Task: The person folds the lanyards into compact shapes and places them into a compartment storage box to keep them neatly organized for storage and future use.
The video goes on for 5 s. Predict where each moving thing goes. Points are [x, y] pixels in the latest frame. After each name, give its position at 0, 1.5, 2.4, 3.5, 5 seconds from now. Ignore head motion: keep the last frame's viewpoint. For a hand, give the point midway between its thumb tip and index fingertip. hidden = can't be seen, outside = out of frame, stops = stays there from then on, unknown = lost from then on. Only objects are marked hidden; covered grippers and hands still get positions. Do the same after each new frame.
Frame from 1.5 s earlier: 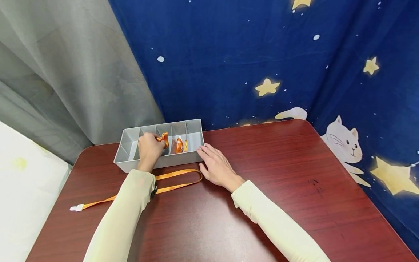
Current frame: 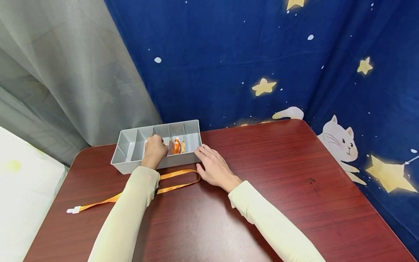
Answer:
orange lanyard: [160, 184] [160, 184] [160, 184] [160, 184] [145, 193]
left hand: [161, 146] [162, 142] [152, 183] [146, 187] [147, 194]
right hand: [192, 158] [192, 159] [193, 168] [194, 172] [198, 181]

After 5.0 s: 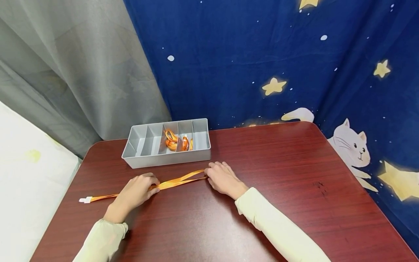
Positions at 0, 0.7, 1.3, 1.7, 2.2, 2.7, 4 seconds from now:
orange lanyard: [158, 187] [159, 188] [161, 190] [161, 187] [162, 177] [160, 165] [175, 141]
left hand: [155, 189] [155, 190] [157, 193] [155, 190] [155, 181] [150, 169] [164, 138]
right hand: [204, 179] [201, 171] [200, 169] [201, 168] [206, 158] [218, 153] [218, 149]

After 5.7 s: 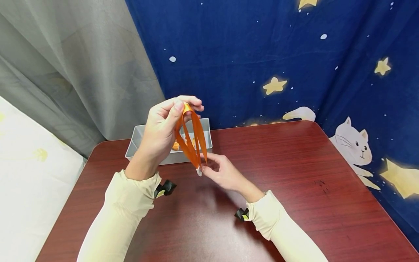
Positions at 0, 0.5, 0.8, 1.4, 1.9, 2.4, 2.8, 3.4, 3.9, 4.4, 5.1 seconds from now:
orange lanyard: [191, 136] [193, 136] [191, 136] [191, 137] [192, 137] [195, 141] [199, 146] [197, 151] [198, 148] [198, 150] [195, 153]
left hand: [188, 103] [185, 107] [184, 100] [186, 105] [187, 104] [188, 112] [193, 115] [193, 119] [194, 117] [196, 122] [206, 126]
right hand: [194, 165] [194, 166] [195, 166] [194, 171] [197, 167] [197, 164] [205, 145] [197, 156] [198, 154] [194, 151] [187, 152]

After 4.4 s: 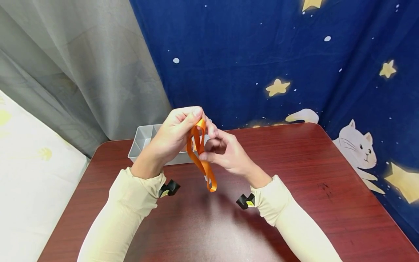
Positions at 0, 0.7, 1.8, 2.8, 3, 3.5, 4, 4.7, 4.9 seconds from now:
orange lanyard: [200, 151] [198, 155] [202, 143] [218, 150] [220, 150] [224, 149] [223, 148] [218, 149] [218, 148]
left hand: [199, 123] [209, 128] [185, 110] [213, 144] [217, 147] [216, 149] [217, 149] [211, 142] [211, 142]
right hand: [196, 152] [189, 153] [201, 156] [214, 135] [214, 131] [214, 129] [213, 130] [212, 135] [213, 134]

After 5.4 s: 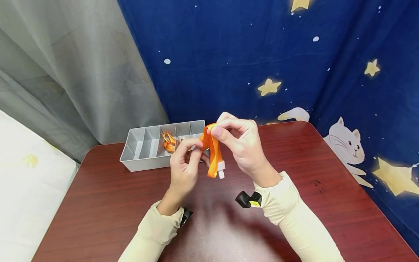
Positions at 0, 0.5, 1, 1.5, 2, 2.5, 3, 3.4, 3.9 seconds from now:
orange lanyard: [213, 148] [217, 149] [218, 148] [218, 147] [216, 145] [217, 141] stops
left hand: [197, 147] [204, 153] [208, 157] [217, 160] [217, 163] [213, 158] stops
right hand: [207, 133] [209, 132] [208, 130] [207, 129] [207, 128] [215, 123] [221, 126] stops

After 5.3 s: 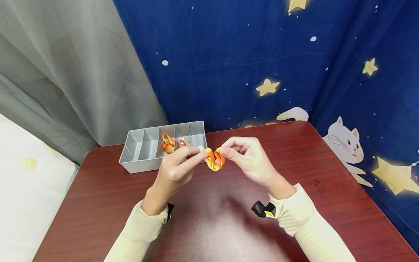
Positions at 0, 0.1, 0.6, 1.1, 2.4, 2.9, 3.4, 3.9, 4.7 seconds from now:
orange lanyard: [215, 159] [214, 160] [216, 159] [216, 159] [217, 157] [215, 156] [212, 160] [205, 158] [190, 145]
left hand: [201, 157] [201, 157] [203, 157] [206, 156] [209, 155] [210, 158] [207, 159] [202, 157] [184, 146]
right hand: [215, 153] [214, 153] [214, 149] [210, 147] [210, 145] [209, 146] [205, 149] [201, 148] [204, 140]

